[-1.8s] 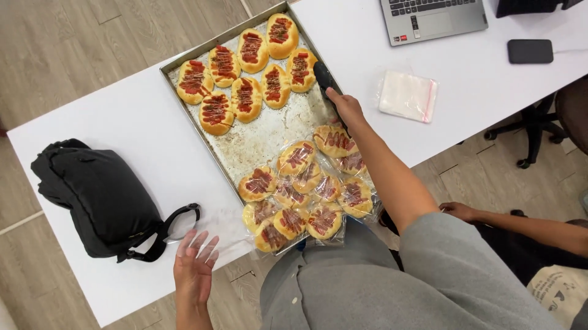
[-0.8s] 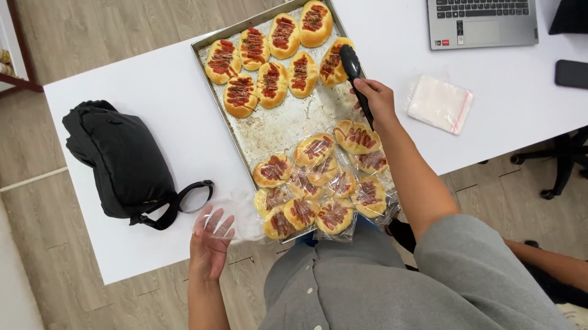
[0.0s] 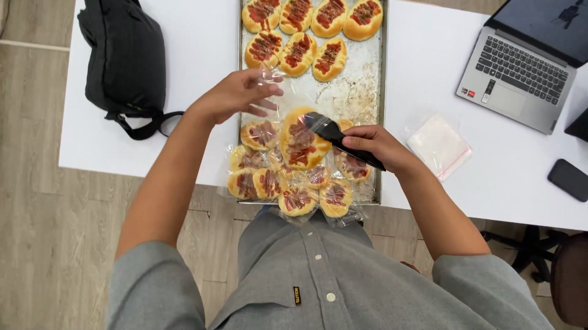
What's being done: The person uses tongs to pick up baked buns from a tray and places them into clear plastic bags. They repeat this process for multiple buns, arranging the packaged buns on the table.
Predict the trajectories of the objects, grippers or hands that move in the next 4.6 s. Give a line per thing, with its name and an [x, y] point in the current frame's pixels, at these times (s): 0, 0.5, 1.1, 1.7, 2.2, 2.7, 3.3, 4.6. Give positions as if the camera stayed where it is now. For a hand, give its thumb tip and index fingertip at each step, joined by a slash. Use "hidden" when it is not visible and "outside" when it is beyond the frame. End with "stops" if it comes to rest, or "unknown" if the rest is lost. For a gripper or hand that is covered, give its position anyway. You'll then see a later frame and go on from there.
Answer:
black tongs: [342, 140] [329, 140] [263, 159] [259, 165] [258, 172] [258, 160] [253, 150] [326, 226]
oval bun with red topping: [303, 138] [294, 124] [239, 140] [241, 143] [242, 134] [249, 123] [254, 112] [343, 120]
clear plastic bag: [280, 96] [275, 69] [248, 125] [251, 135] [252, 134] [255, 127] [260, 116] [342, 122]
left hand: [279, 85]/[278, 79] [234, 48]/[259, 56] [231, 117]/[234, 101] [233, 129]/[244, 107] [236, 115]/[244, 100] [237, 135]/[245, 106] [240, 122]/[244, 102] [340, 111]/[319, 84]
right hand: [343, 142]/[337, 142] [331, 138]/[324, 137] [259, 157]/[263, 160] [259, 168]/[261, 166] [255, 173]/[258, 171] [256, 164]/[260, 160] [252, 154]/[257, 150] [334, 216]/[313, 216]

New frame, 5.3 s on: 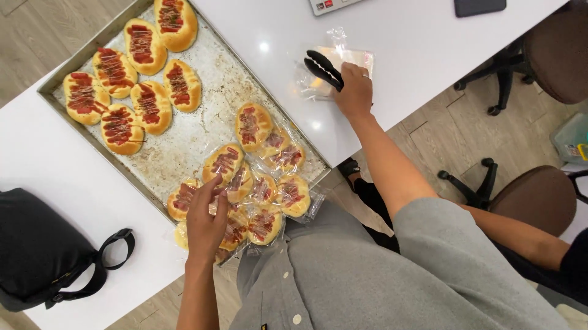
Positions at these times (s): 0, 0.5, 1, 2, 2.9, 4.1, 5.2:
black tongs: [334, 79] [304, 105] [208, 234] [194, 268] [214, 250] [177, 283] [157, 274]
clear plastic bag: [322, 75] [283, 111] [170, 250] [109, 246] [165, 234] [137, 270] [142, 261]
left hand: [224, 195]/[220, 177] [200, 201]/[201, 186] [148, 255]/[161, 237] [119, 268]/[124, 244] [197, 265]/[181, 242] [121, 317]/[137, 279] [152, 284]/[147, 251]
right hand: [339, 85]/[342, 74] [285, 125]/[288, 122] [180, 254]/[189, 235] [197, 269]/[198, 279] [217, 251]/[220, 258] [176, 280]/[171, 278] [160, 290]/[161, 264]

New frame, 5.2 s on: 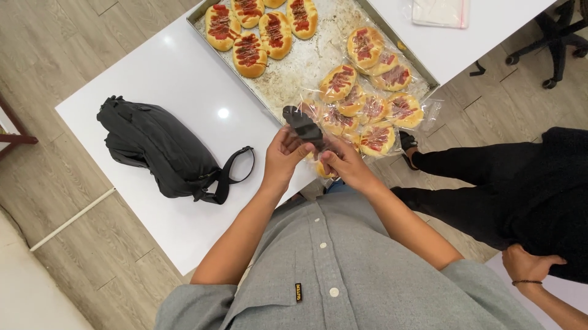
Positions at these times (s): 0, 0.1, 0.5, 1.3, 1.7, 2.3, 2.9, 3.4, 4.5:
black tongs: [314, 140] [316, 138] [315, 141] [311, 137] [321, 113] [338, 35] [326, 16] [331, 15] [357, 32]
oval bun with red topping: [301, 16] [301, 16] [301, 16] [301, 16] [301, 16] [301, 16] [300, 6] [303, 14] [313, 7]
clear plastic bag: [303, 126] [298, 126] [307, 135] [296, 129] [292, 118] [255, 130] [262, 149] [259, 163] [237, 158]
left hand: [316, 144]/[303, 123] [305, 136]/[293, 120] [272, 129]/[237, 89] [278, 124]/[274, 113] [280, 127]/[267, 107] [238, 135]/[236, 126] [248, 157]/[249, 150] [243, 174]/[247, 161] [218, 170]/[230, 154]
right hand: [322, 150]/[314, 136] [324, 145]/[319, 128] [336, 174]/[333, 105] [311, 170]/[315, 91] [328, 141]/[312, 82] [334, 26]/[339, 43] [321, 6]/[321, 22] [323, 9]/[326, 23] [358, 15]/[350, 40]

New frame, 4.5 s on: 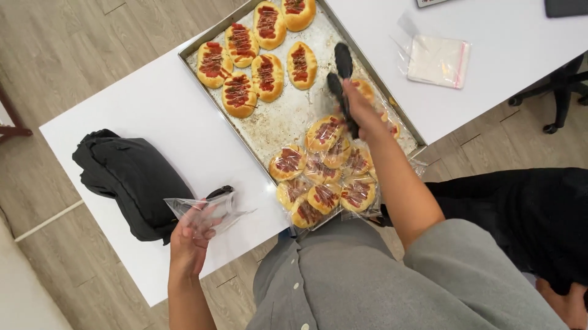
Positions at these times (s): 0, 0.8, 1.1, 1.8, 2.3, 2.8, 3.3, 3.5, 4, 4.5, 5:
black tongs: [344, 93] [308, 115] [297, 197] [311, 201] [354, 184] [319, 187] [313, 202] [340, 211] [359, 225] [431, 37] [450, 33]
oval bun with red topping: [301, 65] [281, 89] [264, 191] [283, 178] [329, 156] [291, 157] [252, 157] [264, 145] [267, 139] stops
clear plastic bag: [208, 213] [192, 204] [217, 163] [271, 160] [326, 150] [292, 152] [257, 157] [268, 147] [267, 141] stops
left hand: [183, 232]/[204, 203] [162, 222]/[181, 198] [192, 163]/[203, 150] [254, 172]/[262, 137] [320, 168]/[314, 131] [260, 162]/[269, 138] [217, 153]/[233, 147] [243, 139]/[241, 129] [271, 188]/[275, 184] [248, 182]/[251, 175] [288, 163]/[287, 154]
right hand: [344, 81]/[337, 99] [305, 115]/[307, 114] [304, 205]/[297, 192] [315, 213]/[314, 200] [357, 190]/[352, 187] [323, 194]/[323, 194] [314, 204]/[325, 205] [342, 210]/[340, 219] [351, 255]/[352, 238] [427, 57]/[432, 56] [420, 64]/[431, 54]

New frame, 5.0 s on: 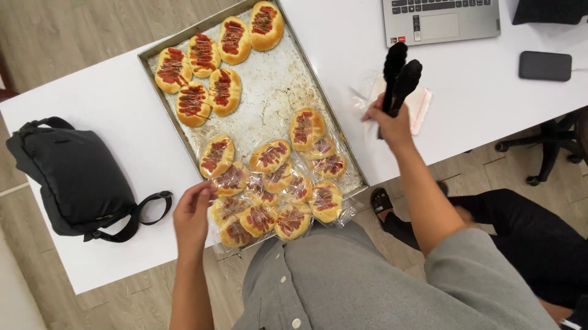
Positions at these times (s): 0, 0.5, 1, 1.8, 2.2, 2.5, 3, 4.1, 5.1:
black tongs: [395, 90] [271, 177] [236, 248] outside outside outside [290, 316] [185, 283] [233, 238]
clear plastic bag: [369, 105] [231, 199] [203, 253] [235, 280] outside outside [269, 287] [175, 236] [221, 236]
left hand: [206, 192]/[209, 183] [231, 205]/[236, 196] [194, 272]/[198, 248] [262, 290]/[261, 285] outside outside [262, 291]/[268, 271] [183, 245]/[187, 227] [209, 266]/[219, 223]
right hand: [365, 113]/[376, 106] [255, 198]/[260, 190] [206, 254]/[218, 245] outside outside outside [289, 326]/outside [185, 295]/[197, 307] [238, 250]/[238, 246]

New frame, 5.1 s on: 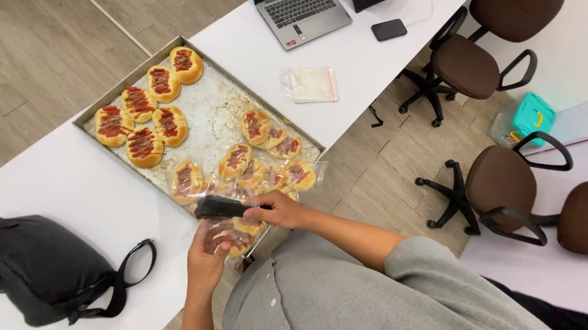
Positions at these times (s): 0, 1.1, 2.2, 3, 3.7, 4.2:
black tongs: [237, 209] [281, 192] [214, 176] [195, 99] [194, 98] [198, 113]
clear plastic bag: [225, 218] [258, 195] [105, 274] [243, 292] [259, 295] [240, 313]
left hand: [226, 242]/[217, 215] [255, 198]/[235, 190] [67, 292]/[89, 268] [225, 323]/[227, 298] [245, 328]/[243, 301] outside/[225, 316]
right hand: [246, 214]/[245, 218] [287, 197]/[288, 195] [210, 173]/[224, 181] [187, 94]/[208, 106] [190, 98]/[198, 103] [199, 112]/[203, 115]

